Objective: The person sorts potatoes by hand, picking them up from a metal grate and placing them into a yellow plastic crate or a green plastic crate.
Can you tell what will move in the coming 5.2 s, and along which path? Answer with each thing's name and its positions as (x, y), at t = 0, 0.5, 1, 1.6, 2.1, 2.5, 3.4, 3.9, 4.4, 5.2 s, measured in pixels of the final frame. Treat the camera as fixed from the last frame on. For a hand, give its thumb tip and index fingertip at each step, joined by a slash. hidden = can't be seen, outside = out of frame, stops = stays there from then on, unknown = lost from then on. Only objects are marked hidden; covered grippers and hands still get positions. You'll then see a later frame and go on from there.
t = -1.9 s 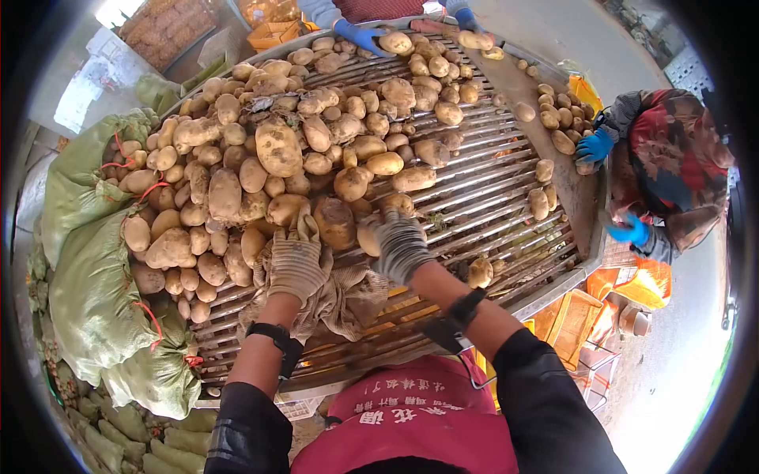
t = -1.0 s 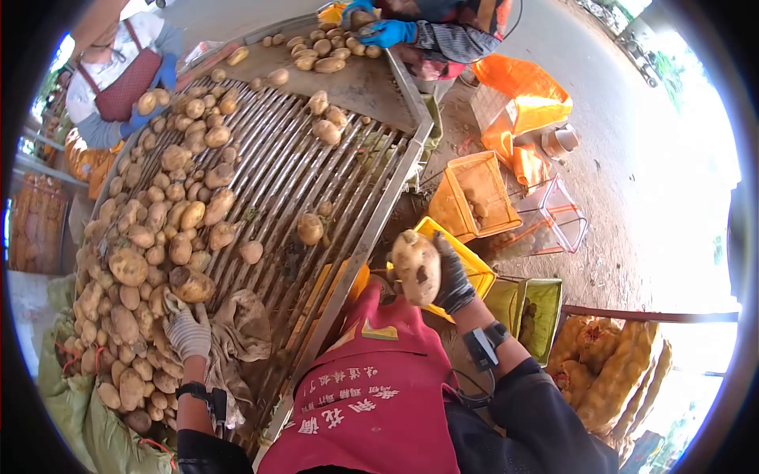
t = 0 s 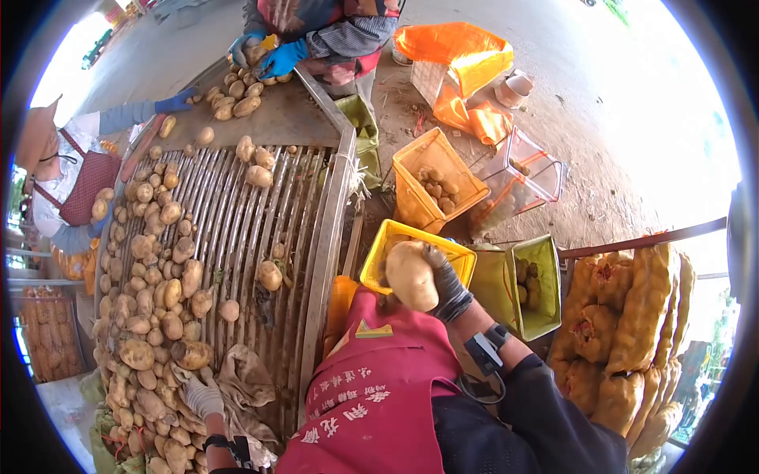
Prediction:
large potato with a dark spot: (410, 275) (431, 253) hidden hidden hidden hidden hidden hidden hidden hidden
muddy brown potato: (191, 353) (191, 353) (191, 353) (186, 354) (215, 319) (539, 273) hidden hidden hidden hidden
large knobbly potato: (144, 248) (144, 248) (144, 248) (144, 248) (144, 248) (144, 248) (144, 248) (141, 248) (134, 210) hidden
right hand: (434, 244)/(395, 253) (448, 238)/(436, 235) (398, 217)/(395, 216) (198, 367)/(187, 334) (220, 340)/(221, 299) (529, 276)/(548, 262) (254, 330)/(236, 316) (142, 265)/(133, 246) (110, 210)/(113, 215) (158, 234)/(155, 233)

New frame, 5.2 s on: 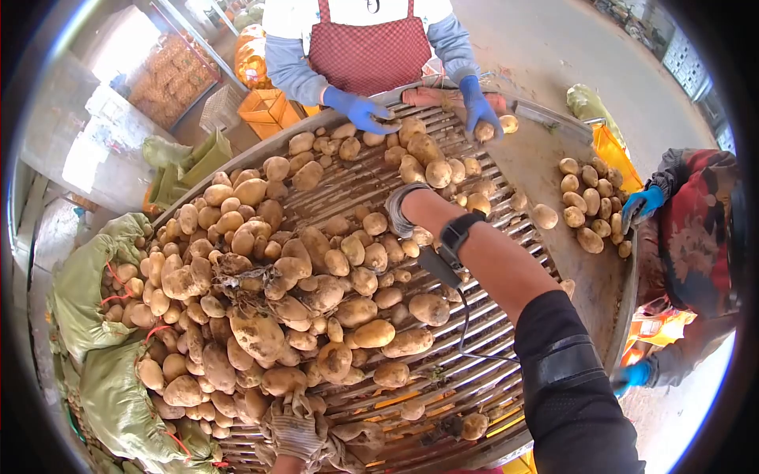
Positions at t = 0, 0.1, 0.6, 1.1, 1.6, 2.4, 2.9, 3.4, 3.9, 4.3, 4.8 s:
large knobbly potato: hidden hidden hidden (435, 310) (416, 435) (422, 434) (422, 434) (426, 432) outside outside outside
oval tan potato: hidden hidden hidden hidden outside (512, 473) hidden hidden hidden hidden hidden
right hand: (404, 226)/(396, 210) (406, 228)/(400, 213) (437, 256)/(426, 226) (439, 357)/(442, 328) (466, 471)/(443, 453) outside (493, 459)/(501, 443) (431, 447)/(431, 421) outside outside outside

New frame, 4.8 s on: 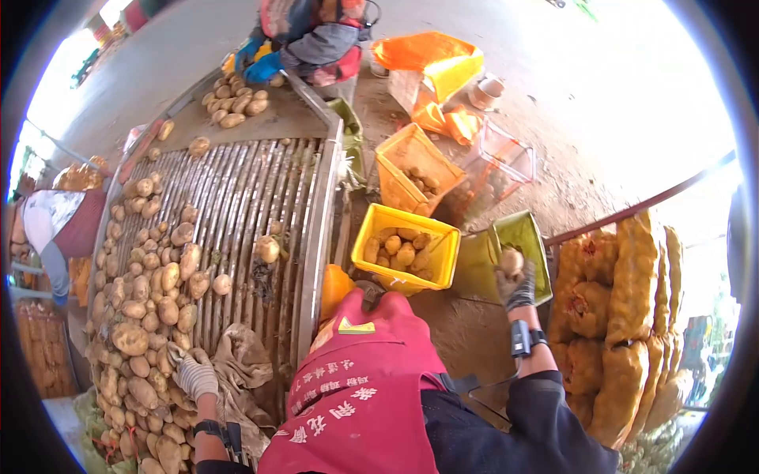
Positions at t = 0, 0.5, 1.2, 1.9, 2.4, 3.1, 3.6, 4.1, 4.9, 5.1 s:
round yellowish potato: (268, 249) (268, 249) (219, 195) hidden hidden hidden hidden hidden hidden hidden
brown oval potato: (198, 284) (198, 284) (195, 285) (205, 262) stops
dusty blotched potato: (181, 233) (181, 233) (181, 233) (181, 233) (196, 241) (219, 252) (216, 352) (224, 342) (237, 327) (243, 346)
plump blemished potato: hidden hidden hidden hidden (244, 309) (244, 309) (244, 309) (244, 309) (253, 230) (256, 226)
right hand: (528, 259)/(508, 255) (326, 214)/(323, 210) (183, 288)/(169, 274) (208, 305)/(204, 304) (171, 249)/(166, 238) (206, 236)/(213, 242) (226, 361)/(209, 341) (264, 361)/(251, 362) (252, 324)/(228, 314) (263, 341)/(234, 335)

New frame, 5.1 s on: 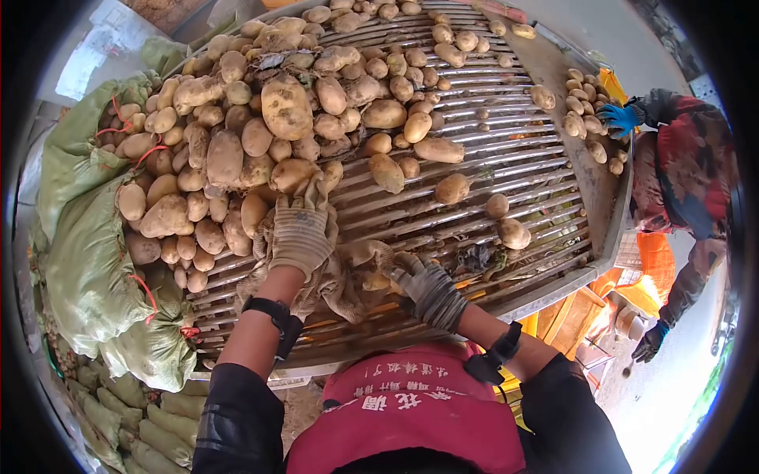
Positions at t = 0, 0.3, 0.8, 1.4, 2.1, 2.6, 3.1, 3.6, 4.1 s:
small round potato: (497, 206) (497, 206) (497, 206) (497, 206) (497, 206) (499, 201) (501, 198) (502, 195) (510, 198)
dusty blotched potato: (377, 277) (358, 242) (376, 277) (533, 359) hidden hidden hidden hidden hidden
right hand: (395, 299)/(384, 262) (363, 270)/(367, 228) (388, 293)/(386, 267) (527, 359)/(540, 349) (488, 262)/(487, 245) (472, 184)/(462, 173) (483, 186)/(487, 174) (499, 165)/(502, 165) (373, 181)/(389, 157)

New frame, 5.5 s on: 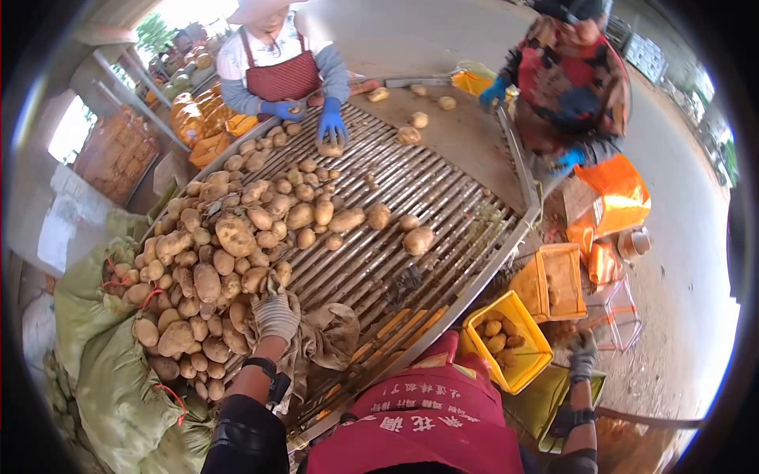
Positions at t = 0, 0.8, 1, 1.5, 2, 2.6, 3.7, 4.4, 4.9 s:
small round potato: (408, 222) (408, 222) (408, 222) (408, 222) (408, 222) (408, 222) (408, 222) (408, 222) (457, 161)
brown oval potato: (378, 216) (378, 216) (378, 216) (403, 164) hidden hidden hidden hidden hidden
long tan potato: (346, 220) (346, 220) (346, 220) (346, 220) (346, 220) (346, 220) (346, 220) (346, 220) (374, 196)
plump blemished potato: (419, 241) (419, 241) (419, 241) (419, 241) (419, 241) (419, 241) (419, 241) (419, 241) (445, 173)
large smooth golden potato: (300, 216) (297, 218) (296, 219) (350, 191) (369, 271) hidden (519, 350) hidden hidden
yellow oval potato: (324, 212) (350, 219) (357, 221) (377, 226) (347, 248) stops
right hand: (572, 341)/(575, 333) (298, 223)/(295, 205) (304, 224)/(299, 203) (356, 182)/(350, 180) (383, 242)/(352, 259) (320, 342)/(309, 314) (541, 338)/(523, 334) (440, 277)/(436, 266) (341, 255)/(332, 234)

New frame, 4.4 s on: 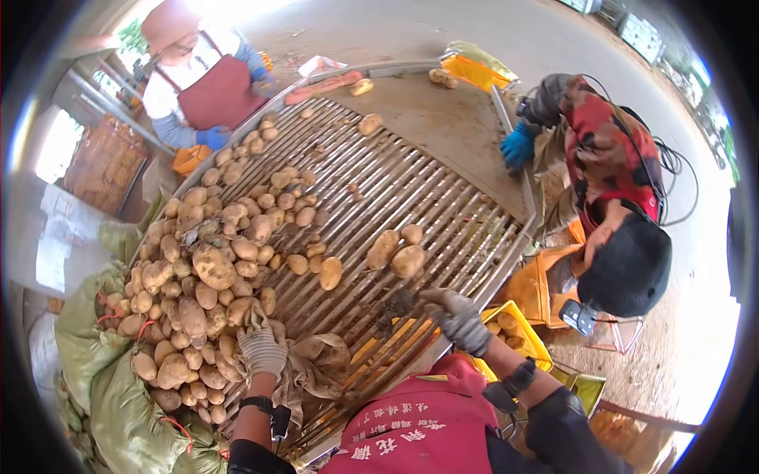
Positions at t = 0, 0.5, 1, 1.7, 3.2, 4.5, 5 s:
small round potato: (412, 233) (449, 170) hidden hidden hidden hidden hidden
long tan potato: (382, 249) (353, 211) (344, 181) (344, 181) hidden hidden hidden
plump blemished potato: (408, 261) (435, 190) (421, 128) hidden hidden hidden hidden
yellow oval potato: (330, 273) (325, 277) (350, 226) hidden hidden hidden hidden
left hand: (276, 335)/(252, 304) (280, 335)/(257, 309) (280, 333)/(260, 313) (281, 336)/(262, 316) (277, 338)/(252, 308) (280, 330)/(264, 313) (281, 325)/(265, 312)
right hand: (431, 308)/(426, 295) (324, 286)/(312, 263) (284, 233)/(280, 211) (246, 230)/(253, 222) (413, 320)/(408, 287) (429, 305)/(439, 289) (426, 309)/(439, 292)

